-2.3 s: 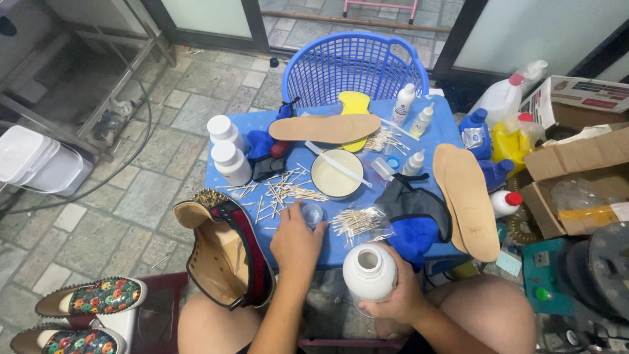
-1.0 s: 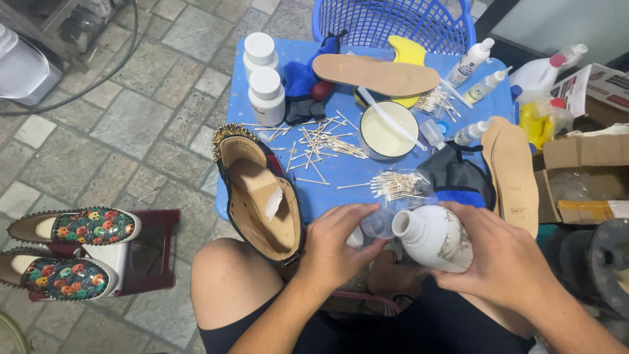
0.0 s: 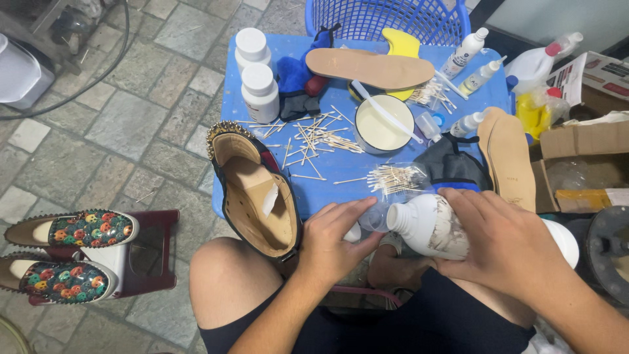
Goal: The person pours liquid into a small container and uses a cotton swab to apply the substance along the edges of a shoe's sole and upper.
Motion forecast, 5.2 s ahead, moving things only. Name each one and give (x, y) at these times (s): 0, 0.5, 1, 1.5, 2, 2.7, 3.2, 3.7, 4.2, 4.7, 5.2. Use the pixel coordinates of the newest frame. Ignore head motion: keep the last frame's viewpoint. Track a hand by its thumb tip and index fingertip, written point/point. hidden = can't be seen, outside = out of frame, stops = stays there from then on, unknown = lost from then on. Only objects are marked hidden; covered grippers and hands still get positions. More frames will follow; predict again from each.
large white plastic bottle: (472, 232) (473, 233) (472, 232) (473, 232) (451, 230) (415, 260) (393, 258) (395, 273) (404, 269) (401, 288) (399, 292)
small clear plastic cup: (374, 217) (373, 219) (373, 218) (374, 219) (372, 216) (358, 166) (354, 162) stops
white bottle cap: (352, 232) (352, 233) (352, 234) (353, 233) (353, 232) (354, 185) (360, 203) (409, 251) (415, 251) (423, 272) (412, 265)
left hand: (381, 232)/(374, 196) (381, 233)/(374, 197) (381, 232)/(374, 197) (380, 232)/(374, 197) (383, 230)/(373, 195) (373, 176)/(352, 153) (378, 189)/(355, 167) (413, 256)/(413, 230) (431, 269)/(416, 236) (434, 291)/(435, 265) (438, 274)/(419, 246)
right hand: (438, 262)/(443, 189) (439, 265)/(440, 192) (437, 264)/(441, 191) (439, 265)/(440, 189) (425, 255)/(435, 193) (396, 285)/(415, 231) (384, 288)/(393, 231) (378, 301)/(388, 238) (384, 291)/(409, 234) (396, 321)/(389, 262) (387, 318)/(382, 263)

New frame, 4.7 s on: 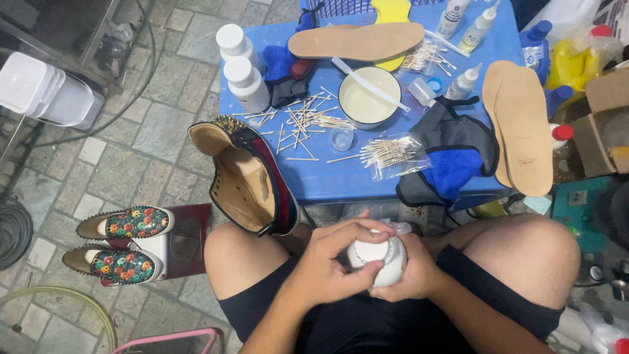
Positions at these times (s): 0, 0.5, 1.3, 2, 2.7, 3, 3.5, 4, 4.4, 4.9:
large white plastic bottle: (378, 261) (372, 264) (350, 217) hidden hidden hidden hidden hidden hidden hidden
white bottle cap: (371, 248) (362, 241) (343, 212) hidden hidden hidden hidden hidden hidden hidden
red high-top sneaker with gold spikes: (246, 177) (246, 177) (242, 168) (231, 195) (227, 210) (234, 211) (253, 218) (255, 214) (252, 206) (247, 201)
wooden cotton swab: (343, 158) (343, 158) (343, 158) (343, 158) (337, 154) (333, 158) hidden hidden hidden (369, 133)
left hand: (382, 266)/(383, 241) (387, 249)/(370, 222) (245, 168)/(243, 171) (239, 178)/(240, 158) (198, 196)/(214, 185) (208, 200)/(222, 189) (227, 211)/(235, 199) (223, 189)/(239, 180) (224, 171)/(241, 162) (219, 167)/(236, 158)
right hand: (372, 291)/(368, 235) (356, 288)/(358, 236) (352, 237)/(346, 199) (390, 200)/(394, 188) (340, 156)/(342, 146) (334, 159)/(341, 157) (359, 156)/(359, 149) (366, 170)/(364, 159) (361, 160)/(360, 154) (364, 136)/(360, 129)

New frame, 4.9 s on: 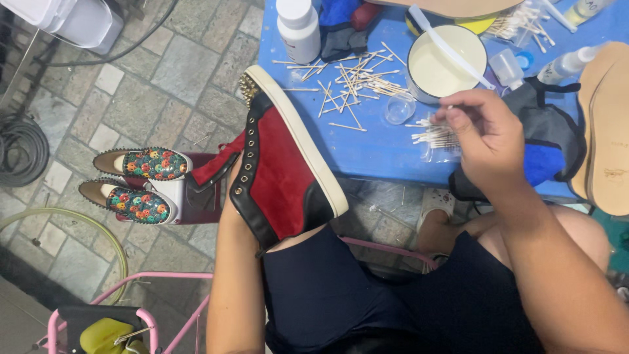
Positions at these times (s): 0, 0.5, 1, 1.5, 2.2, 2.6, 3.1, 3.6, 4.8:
red high-top sneaker with gold spikes: (281, 165) (277, 166) (276, 165) (277, 163) (276, 164) (276, 165) (278, 164) (281, 163) (253, 183)
wooden cotton swab: (444, 107) (417, 96) (383, 141) (352, 182) (350, 197) (347, 187) (352, 199) (351, 179) (419, 109)
left hand: (264, 129)/(281, 119) (252, 130)/(268, 118) (254, 131)/(269, 119) (256, 130)/(272, 118) (261, 134)/(275, 121) (262, 134)/(277, 120) (266, 133)/(280, 120) (268, 140)/(280, 127) (237, 162)/(246, 145)
right hand: (448, 113)/(445, 104) (422, 113)/(418, 98) (414, 118)/(399, 104) (362, 182)/(355, 171) (347, 199)/(339, 195) (343, 195)/(334, 190) (348, 198)/(340, 196) (349, 184)/(344, 182) (424, 113)/(426, 110)

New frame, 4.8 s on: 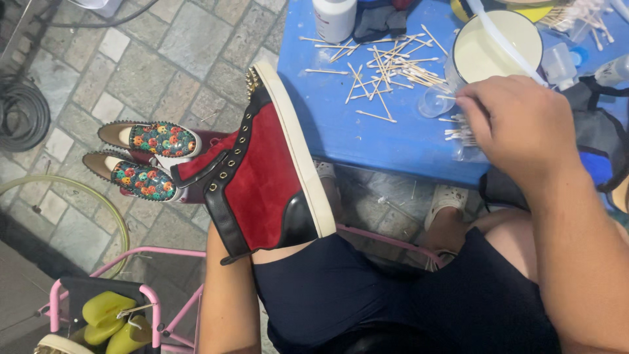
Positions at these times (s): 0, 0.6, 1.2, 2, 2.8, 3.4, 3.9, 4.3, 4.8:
red high-top sneaker with gold spikes: (267, 167) (230, 210) (257, 197) (267, 180) (272, 184) (261, 193) (236, 189) (244, 189) (245, 191)
wooden cotton swab: (452, 98) (444, 95) (338, 189) (332, 176) (328, 179) (327, 187) (450, 101) (443, 106) (345, 190)
left hand: (252, 143)/(261, 126) (227, 186)/(231, 159) (264, 183)/(263, 155) (273, 181)/(273, 151) (278, 208)/(270, 164) (259, 242)/(250, 236) (218, 230)/(219, 236) (231, 236)/(227, 241) (237, 235)/(234, 233)
right hand: (463, 103)/(465, 100) (449, 98)/(457, 98) (346, 189)/(339, 185) (339, 178)/(335, 174) (336, 173)/(328, 177) (332, 180)/(325, 181) (449, 101)/(461, 100) (447, 109)/(459, 104) (361, 191)/(349, 179)

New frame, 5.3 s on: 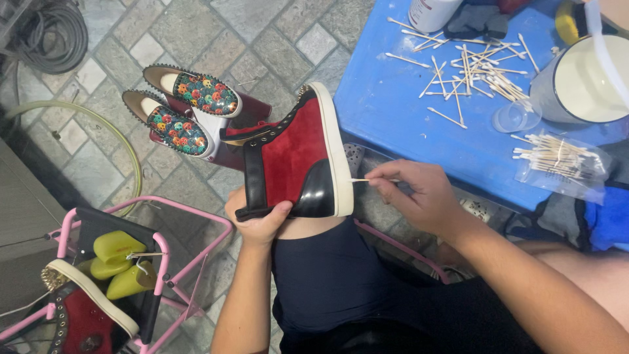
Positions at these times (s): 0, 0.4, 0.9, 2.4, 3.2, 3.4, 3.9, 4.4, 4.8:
wooden cotton swab: (369, 180) (367, 197) (368, 179) (371, 197) (371, 193) (373, 183) (544, 114) (536, 107) (377, 190)
left hand: (291, 202)/(279, 194) (294, 200)/(277, 194) (296, 199)/(280, 196) (289, 198)/(275, 199) (289, 197)/(275, 196) (290, 195)/(274, 196) (283, 198)/(269, 200) (278, 202)/(267, 200) (285, 201)/(271, 200)
right hand: (376, 187)/(370, 180) (373, 194)/(368, 189) (373, 185)/(368, 179) (372, 195)/(370, 195) (373, 191)/(369, 191) (373, 187)/(369, 188) (549, 114)/(562, 109) (543, 105)/(554, 105) (392, 191)/(387, 185)

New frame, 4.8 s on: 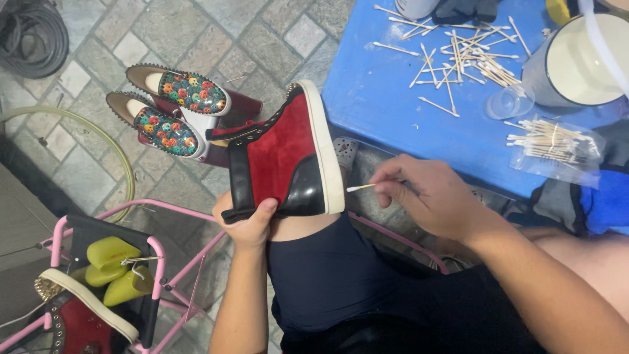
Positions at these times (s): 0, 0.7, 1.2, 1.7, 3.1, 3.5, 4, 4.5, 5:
red high-top sneaker with gold spikes: (285, 155) (286, 156) (286, 157) (284, 159) (295, 255) (330, 238) (380, 220) (402, 204) (393, 190)
wooden cotton swab: (367, 186) (356, 191) (359, 187) (357, 179) (553, 107) (560, 111) (537, 100) (555, 96) (457, 220)
left hand: (274, 201)/(261, 200) (275, 198)/(264, 198) (276, 199)/(264, 200) (273, 199)/(263, 200) (233, 237)/(241, 230) (288, 211)/(289, 211) (372, 213)/(360, 213) (397, 237)/(389, 194) (384, 188)/(370, 188)
right hand: (382, 186)/(376, 180) (357, 190)/(354, 183) (355, 190)/(352, 187) (361, 183)/(360, 182) (573, 121)/(564, 125) (581, 125)/(580, 122) (548, 115)/(544, 111) (577, 116)/(571, 97) (467, 230)/(462, 219)

